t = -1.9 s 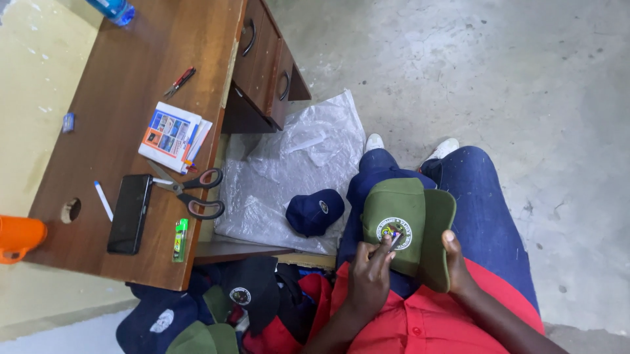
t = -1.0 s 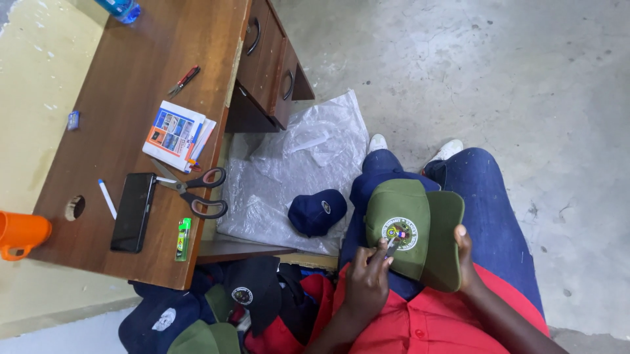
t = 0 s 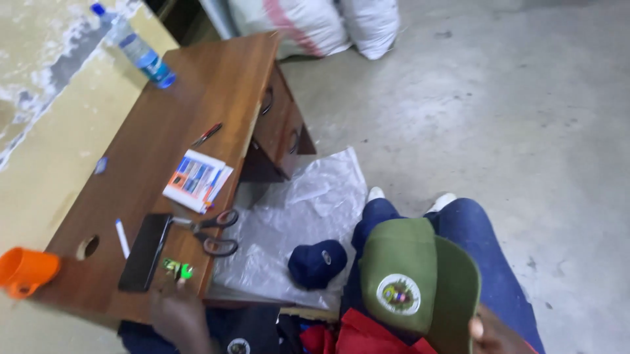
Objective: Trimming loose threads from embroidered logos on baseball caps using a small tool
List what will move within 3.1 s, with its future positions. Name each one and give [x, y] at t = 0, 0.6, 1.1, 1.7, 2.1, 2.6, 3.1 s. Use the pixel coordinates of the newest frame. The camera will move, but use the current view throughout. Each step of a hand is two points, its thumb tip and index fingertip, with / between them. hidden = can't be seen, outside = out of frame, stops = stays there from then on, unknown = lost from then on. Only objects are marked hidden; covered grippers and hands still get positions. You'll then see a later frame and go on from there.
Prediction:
olive green baseball cap with round logo: [415, 278] [417, 281] [422, 280] [420, 277] [432, 264] stops
purple thread snips: [264, 302] [154, 317] [158, 310] stops
green lighter: [178, 268] [171, 280] [177, 276] [185, 295] [369, 303] [372, 298] [370, 304]
left hand: [182, 282]/[174, 278] [181, 281]/[174, 267] [184, 282]/[181, 263] [198, 287]/[193, 273] [373, 303]/[385, 292] [370, 283]/[381, 282] [365, 282]/[390, 299]

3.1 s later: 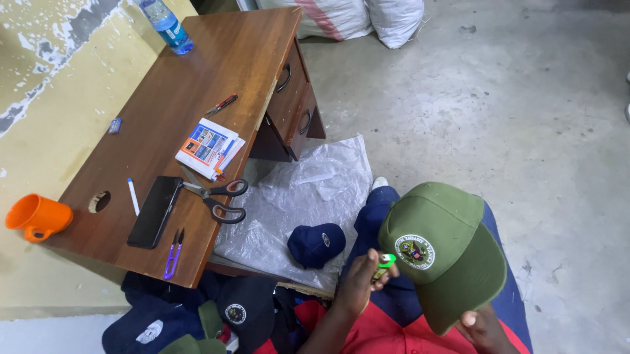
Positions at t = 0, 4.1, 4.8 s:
left hand: [375, 252]/[397, 273] [385, 253]/[393, 285] [391, 256]/[396, 289]
right hand: [465, 312]/[443, 279] outside [419, 336]/[423, 325]

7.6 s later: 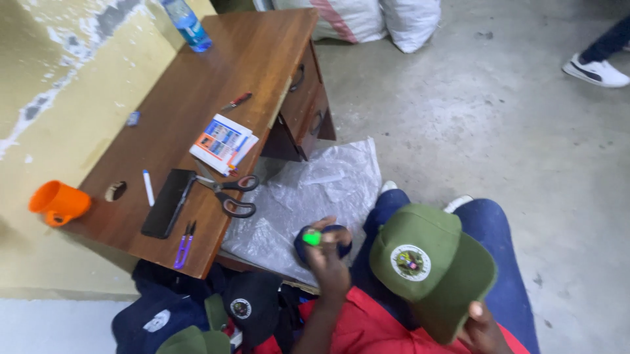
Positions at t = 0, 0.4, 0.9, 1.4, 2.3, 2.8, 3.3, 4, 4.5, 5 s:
olive green baseball cap with round logo: [430, 265] [442, 257] [440, 261] [435, 266] [441, 265] [444, 269] [445, 270] [446, 272] [444, 264] [444, 266]
purple thread snips: [185, 246] [185, 246] [211, 246] [236, 247] [397, 263] [401, 260] [401, 256] [402, 260] [410, 264] [410, 268]
green lighter: [313, 242] [230, 223] [211, 224] stops
left hand: [327, 234]/[330, 223] [232, 229]/[220, 219] [186, 234]/[184, 223] [236, 256]/[231, 240] [405, 278]/[403, 254] [407, 275]/[406, 253] [402, 274]/[408, 253] [408, 280]/[412, 255] stops
right hand: [471, 303]/[449, 275] [481, 302]/[463, 297] [474, 288]/[455, 271] [469, 314]/[446, 283] [486, 320]/[457, 283] [489, 330]/[461, 288] [499, 318]/[468, 285] [495, 324]/[468, 289] [484, 318]/[455, 275] [492, 308]/[458, 273]

